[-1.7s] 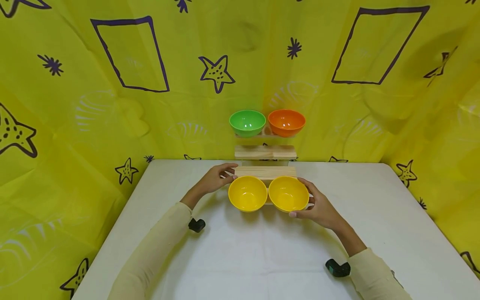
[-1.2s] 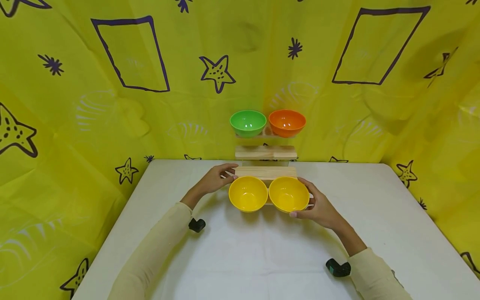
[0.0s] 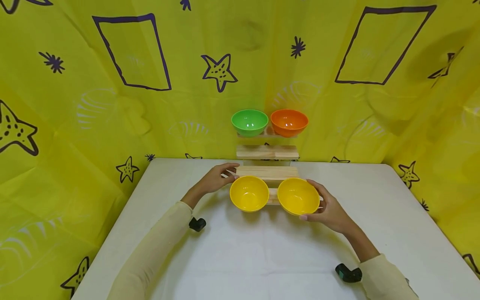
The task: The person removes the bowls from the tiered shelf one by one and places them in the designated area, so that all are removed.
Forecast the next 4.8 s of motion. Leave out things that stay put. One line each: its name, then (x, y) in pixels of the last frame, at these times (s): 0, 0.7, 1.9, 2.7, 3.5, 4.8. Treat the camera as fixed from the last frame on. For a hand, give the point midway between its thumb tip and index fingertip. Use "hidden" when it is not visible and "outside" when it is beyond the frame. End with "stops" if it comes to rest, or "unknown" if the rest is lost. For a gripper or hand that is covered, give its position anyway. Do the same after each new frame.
yellow plastic bowl: (299, 197) (302, 206) (299, 214) (296, 225) (288, 235) (270, 246)
right hand: (307, 198) (311, 207) (309, 215) (306, 225) (298, 234) (279, 243)

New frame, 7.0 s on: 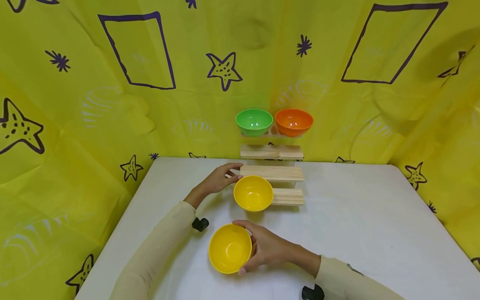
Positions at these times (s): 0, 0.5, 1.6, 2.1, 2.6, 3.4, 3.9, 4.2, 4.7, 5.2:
right hand: (239, 245) (234, 241) (231, 245) (232, 246) (236, 245) (252, 248) (268, 237) (277, 221) (284, 202) (280, 196)

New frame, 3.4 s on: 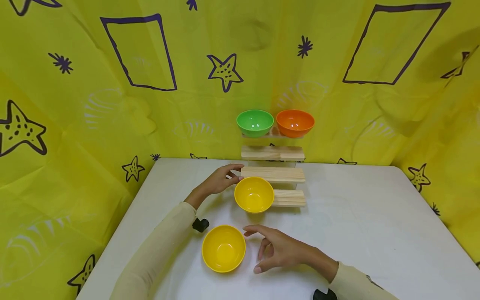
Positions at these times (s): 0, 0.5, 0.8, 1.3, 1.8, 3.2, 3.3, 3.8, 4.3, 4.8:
right hand: (253, 249) (268, 239) (277, 222) (285, 203) (281, 197) (265, 194) (264, 194) (262, 195) stops

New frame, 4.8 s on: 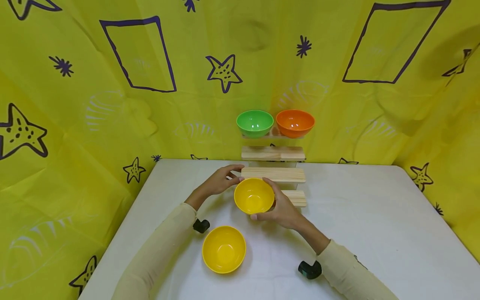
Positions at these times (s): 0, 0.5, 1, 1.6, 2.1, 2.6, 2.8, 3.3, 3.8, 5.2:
yellow plastic bowl: (254, 196) (257, 197) (260, 198) (262, 200) (265, 203) (270, 206) (270, 207) (273, 211) (273, 216) (274, 238)
right hand: (261, 196) (263, 197) (267, 198) (270, 200) (272, 204) (276, 206) (278, 208) (280, 212) (281, 216) (282, 236)

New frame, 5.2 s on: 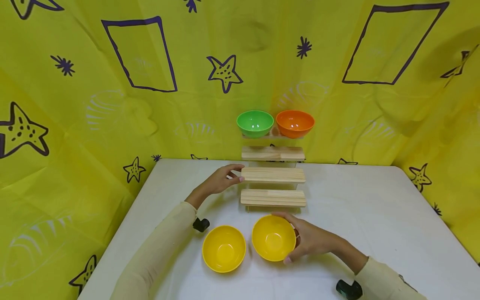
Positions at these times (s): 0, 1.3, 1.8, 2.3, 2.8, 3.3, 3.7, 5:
yellow plastic bowl: (274, 238) (269, 247) stops
right hand: (282, 236) (278, 243) (278, 245) (283, 240) (298, 214) (311, 185) (314, 166) (312, 124)

